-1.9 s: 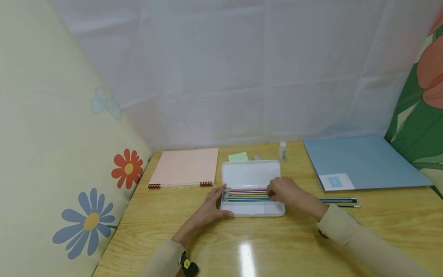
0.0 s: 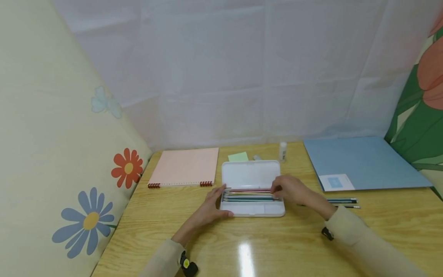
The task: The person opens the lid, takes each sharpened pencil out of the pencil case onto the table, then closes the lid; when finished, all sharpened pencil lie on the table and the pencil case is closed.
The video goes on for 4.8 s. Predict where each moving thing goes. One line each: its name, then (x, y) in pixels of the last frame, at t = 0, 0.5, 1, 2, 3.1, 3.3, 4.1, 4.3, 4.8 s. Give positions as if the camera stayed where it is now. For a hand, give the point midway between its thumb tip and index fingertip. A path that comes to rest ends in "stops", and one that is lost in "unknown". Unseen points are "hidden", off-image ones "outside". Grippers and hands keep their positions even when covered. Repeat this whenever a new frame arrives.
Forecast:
yellow pencil: (251, 193) (260, 190) (284, 190) (320, 205) (323, 210) stops
right hand: (257, 194) (269, 191) (287, 192) (319, 205) (327, 210) (326, 210) (300, 196) (281, 191) (257, 192)

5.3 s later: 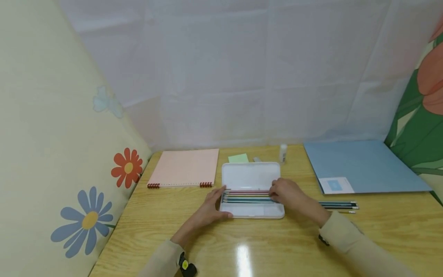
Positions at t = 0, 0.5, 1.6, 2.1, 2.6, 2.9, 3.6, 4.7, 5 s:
yellow pencil: (249, 196) (249, 197) (250, 194) (268, 190) (288, 189) (306, 190) (325, 209) (327, 214) (327, 213)
right hand: (256, 196) (257, 198) (257, 196) (276, 193) (297, 194) (315, 198) (335, 213) stops

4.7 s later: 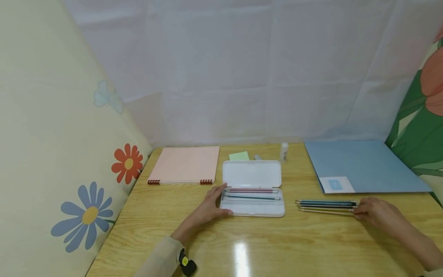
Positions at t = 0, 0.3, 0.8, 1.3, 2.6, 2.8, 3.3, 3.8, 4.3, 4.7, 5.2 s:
green pencil: (253, 198) (253, 198) (253, 198) (253, 198) (253, 198) (251, 197) (250, 197) (252, 193) (267, 190) (288, 189) (317, 202)
right hand: (337, 215) (337, 215) (335, 214) (299, 196) (255, 197) (255, 197) (256, 197) (258, 193) (276, 193) (298, 196) (325, 210)

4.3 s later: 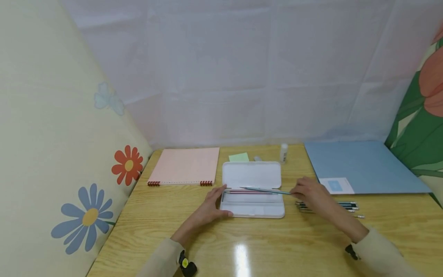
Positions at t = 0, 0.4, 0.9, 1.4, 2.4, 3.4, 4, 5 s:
green pencil: (267, 191) (287, 190) (316, 203) (328, 215) stops
right hand: (276, 194) (298, 197) (324, 211) (337, 218) (335, 218) (274, 191) (255, 195) (256, 197)

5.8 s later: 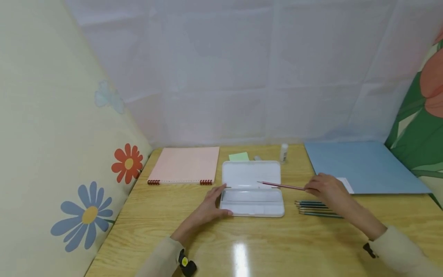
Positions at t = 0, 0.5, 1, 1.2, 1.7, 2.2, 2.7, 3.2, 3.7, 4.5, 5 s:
red striped pencil: (284, 186) (317, 194) (325, 204) (327, 207) (328, 207) (318, 203) stops
blue striped pencil: hidden hidden hidden hidden hidden hidden hidden (248, 202) (249, 201) (260, 192) (293, 189)
right hand: (286, 190) (316, 198) (333, 207) (331, 209) (333, 208) (320, 194) (266, 194) (253, 202) (255, 201) (266, 193) (302, 195)

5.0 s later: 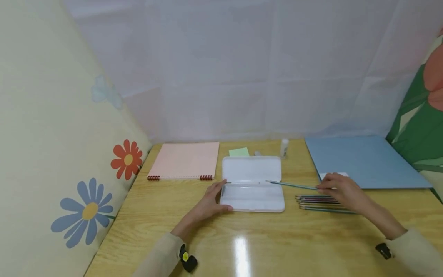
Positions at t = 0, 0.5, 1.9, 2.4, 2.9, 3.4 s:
blue striped pencil: (293, 185) (323, 199) (327, 203) (316, 203) stops
right hand: (302, 191) (331, 202) (336, 203) (295, 183) (259, 162) (246, 152)

